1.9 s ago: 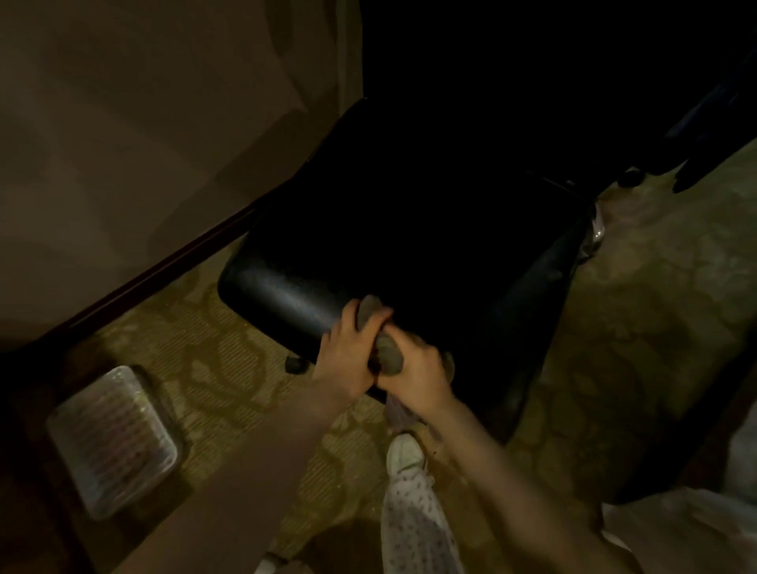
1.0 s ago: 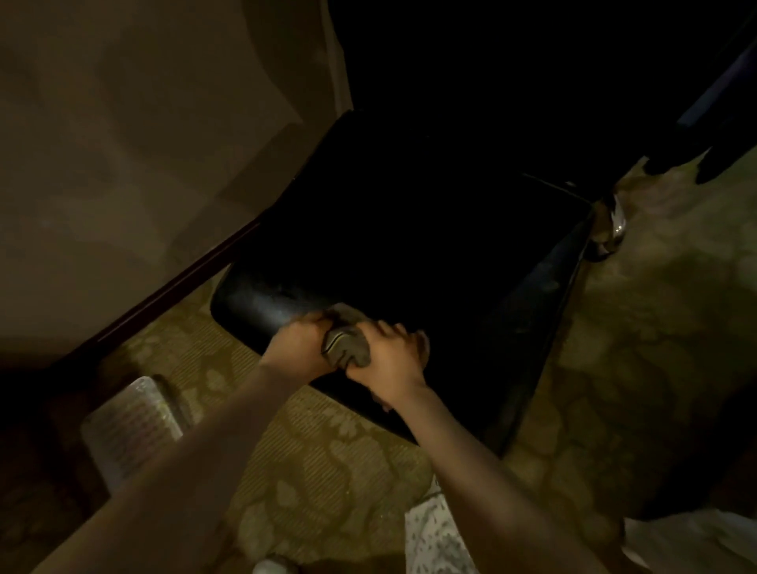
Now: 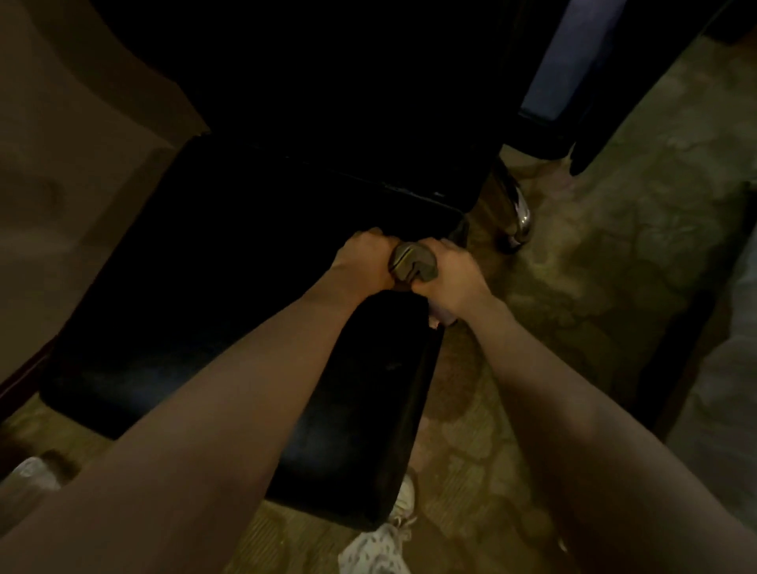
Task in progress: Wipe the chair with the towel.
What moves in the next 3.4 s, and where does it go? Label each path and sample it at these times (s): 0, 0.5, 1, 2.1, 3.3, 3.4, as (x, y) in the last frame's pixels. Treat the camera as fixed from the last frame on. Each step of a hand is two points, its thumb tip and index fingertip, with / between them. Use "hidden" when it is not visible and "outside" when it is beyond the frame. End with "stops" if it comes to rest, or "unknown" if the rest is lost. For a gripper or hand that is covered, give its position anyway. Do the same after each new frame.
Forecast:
grey-brown striped towel: (414, 265) (410, 309) (369, 419) (441, 321) (498, 359) (511, 382)
black leather swivel chair: (313, 201) (315, 204) (341, 220) (389, 205) (394, 210) (394, 210)
left hand: (405, 279)/(398, 244) (398, 318)/(389, 293) (364, 432)/(356, 396) (395, 330)/(392, 304) (391, 328)/(373, 256) (389, 329)/(373, 257)
right hand: (413, 283)/(416, 246) (410, 328)/(417, 301) (362, 433)/(370, 395) (440, 346)/(468, 312) (497, 370)/(506, 351) (517, 388)/(523, 369)

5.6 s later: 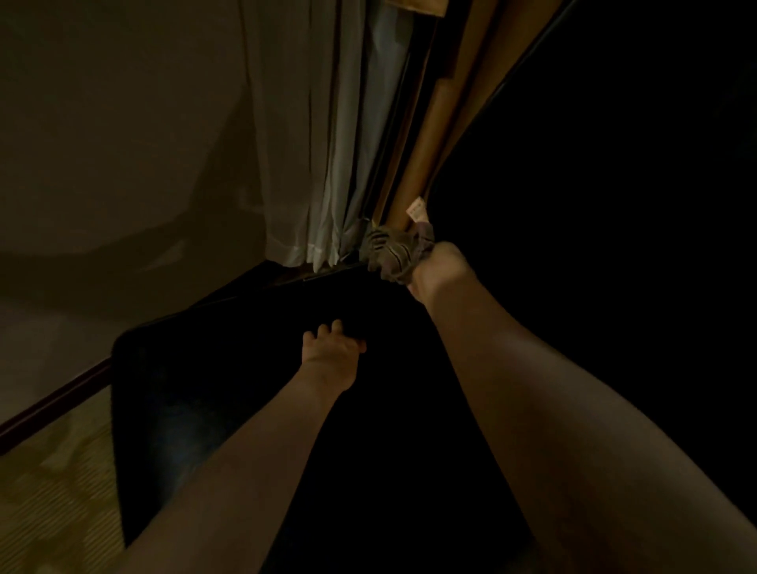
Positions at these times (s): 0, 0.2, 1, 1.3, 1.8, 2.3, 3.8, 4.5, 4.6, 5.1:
grey-brown striped towel: hidden (380, 250) (385, 329) (314, 310) (178, 342) (314, 345) hidden hidden hidden hidden
black leather swivel chair: (509, 320) (509, 320) (509, 320) (509, 320) (509, 320) (509, 320) (735, 407) outside outside outside
left hand: (354, 365)/(365, 339) (350, 357)/(364, 331) (329, 401)/(340, 365) (273, 411)/(289, 392) (157, 430)/(163, 422) (64, 345)/(109, 345) unknown

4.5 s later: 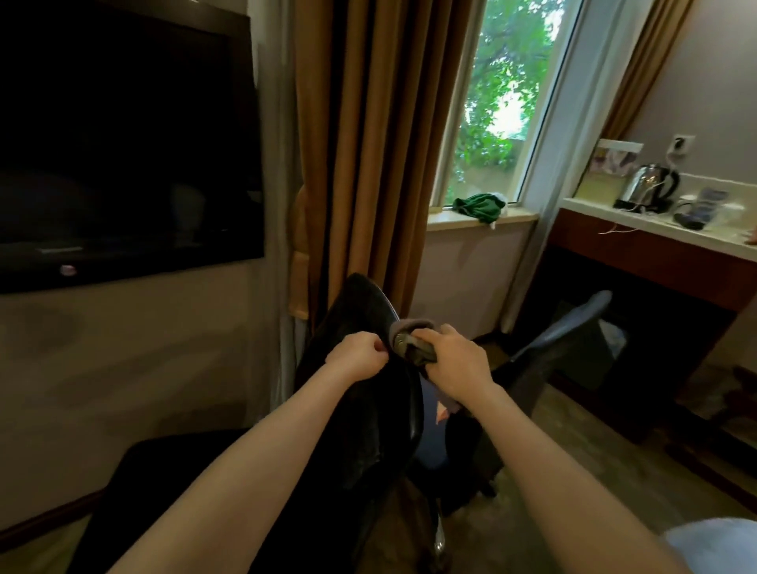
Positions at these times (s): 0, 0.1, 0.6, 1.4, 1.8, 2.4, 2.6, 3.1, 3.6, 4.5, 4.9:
grey-brown striped towel: (415, 347) (411, 338) (404, 333) (362, 293) (379, 308) (384, 404) (385, 433) (442, 415) (416, 473) (349, 515) outside
black leather swivel chair: (349, 444) (351, 433) (353, 415) (365, 426) (367, 476) outside outside outside outside outside outside
left hand: (387, 351)/(389, 357) (379, 339)/(382, 341) (378, 337)/(382, 342) (408, 358)/(391, 367) (417, 379)/(371, 390) (422, 459)/(365, 423) (394, 503)/(359, 495) (380, 536)/(348, 508) (366, 560)/(356, 517) outside outside
right hand: (424, 358)/(410, 324) (418, 350)/(405, 319) (407, 334)/(391, 323) (363, 288)/(350, 285) (378, 314)/(359, 309) (380, 400)/(386, 411) (374, 431)/(365, 420) (452, 406)/(448, 371) (403, 506)/(404, 464) outside outside

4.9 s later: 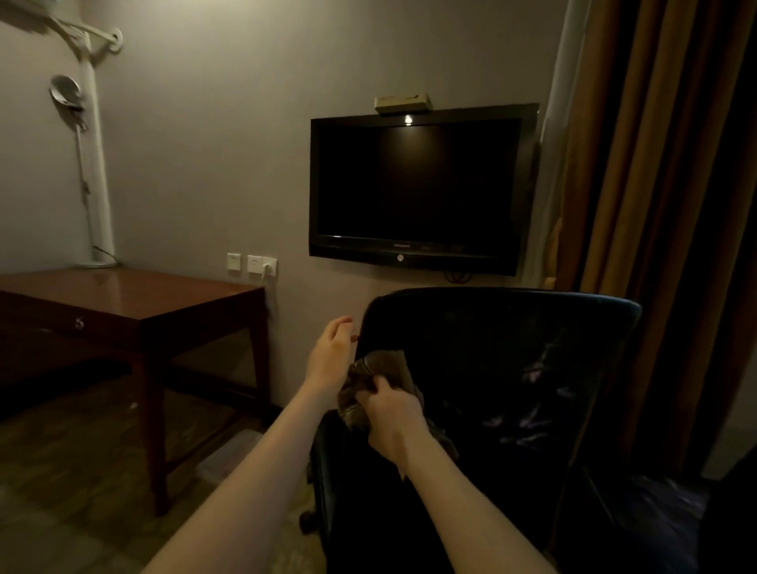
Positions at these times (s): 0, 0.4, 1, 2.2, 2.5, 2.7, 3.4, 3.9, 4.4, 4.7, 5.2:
grey-brown striped towel: (376, 382) (398, 329) (398, 399) (452, 389) (506, 330) (500, 333) (549, 328) (510, 403) (592, 340) (573, 309) (496, 385)
black leather swivel chair: (473, 420) (462, 449) (473, 429) (475, 428) (475, 428) (475, 428) (475, 428) (475, 428) (496, 424) (480, 413) (447, 424)
left hand: (347, 319)/(353, 316) (338, 318)/(346, 307) (377, 360)/(369, 346) (461, 424)/(439, 389) (507, 357)/(492, 320) (491, 382)/(488, 338) (544, 349)/(540, 315) (501, 419)/(504, 391) (534, 334)/(542, 305) (480, 337)/(503, 302) (420, 341)/(439, 306)
right hand: (367, 418)/(356, 392) (405, 367)/(404, 327) (403, 420)/(386, 395) (460, 427)/(441, 402) (507, 344)/(512, 320) (497, 364)/(497, 340) (542, 336)/(546, 322) (502, 419)/(497, 392) (596, 357)/(607, 340) (548, 341)/(563, 312) (500, 404)/(485, 378)

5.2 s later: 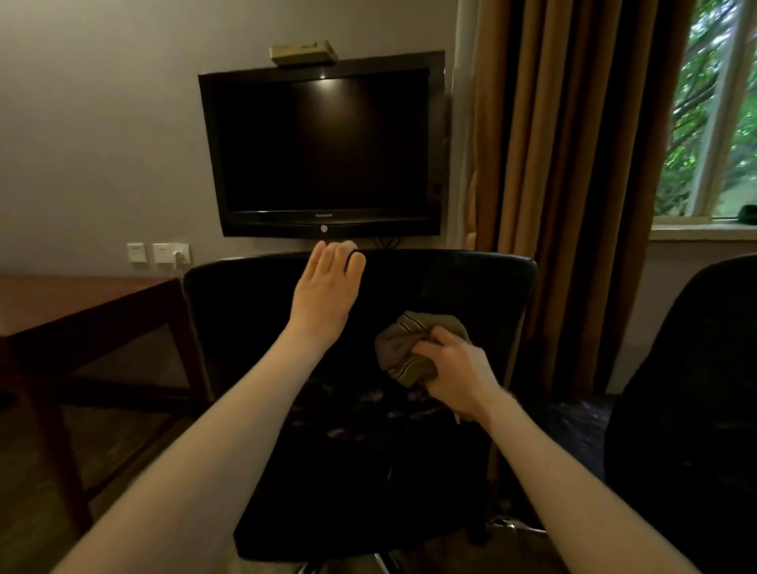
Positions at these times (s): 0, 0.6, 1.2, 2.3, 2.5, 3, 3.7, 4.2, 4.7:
grey-brown striped towel: (416, 346) (373, 272) (362, 346) (455, 330) (520, 273) (450, 405) (453, 353) (419, 442) (540, 333)
black leather swivel chair: (361, 396) (333, 404) (326, 415) (361, 389) (352, 383) (365, 363) stops
left hand: (333, 313)/(347, 271) (298, 305)/(303, 259) (343, 349)/(355, 322) (453, 378)/(456, 343) (501, 317)/(510, 290) (431, 405)/(449, 382) (401, 403)/(419, 371) (399, 464)/(412, 435) (503, 359)/(515, 334)
right hand: (421, 364)/(405, 340) (373, 319)/(362, 298) (367, 370)/(355, 348) (456, 363)/(454, 346) (514, 309)/(517, 290) (448, 434)/(432, 396) (454, 385)/(444, 365) (427, 474)/(410, 449) (522, 365)/(523, 346)

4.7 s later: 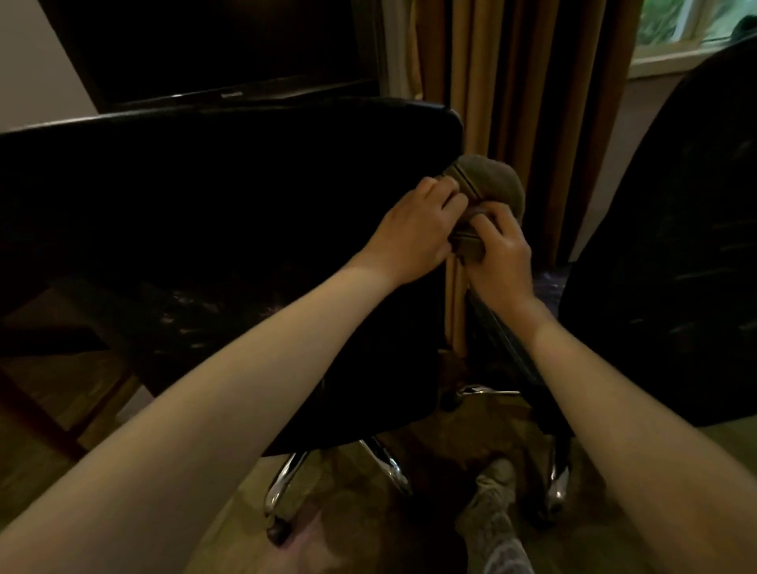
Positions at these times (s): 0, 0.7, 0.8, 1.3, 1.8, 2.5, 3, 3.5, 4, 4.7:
grey-brown striped towel: (481, 199) (395, 356) (402, 354) (419, 229) (360, 293) (329, 299) (273, 265) (307, 380) (214, 305) (243, 339)
left hand: (436, 238)/(450, 205) (374, 366)/(386, 348) (381, 366)/(393, 348) (389, 265)/(400, 234) (321, 337)/(330, 305) (304, 337)/(311, 304) (250, 317)/(249, 288) (284, 400)/(293, 377) (178, 353)/(187, 313) (206, 382)/(214, 347)
right hand: (463, 243)/(464, 220) (389, 378)/(378, 353) (393, 377)/(386, 354) (411, 258)/(412, 241) (358, 315)/(347, 304) (341, 319)/(332, 305) (295, 294)/(274, 283) (326, 398)/(298, 383) (244, 330)/(211, 307) (278, 371)/(242, 347)

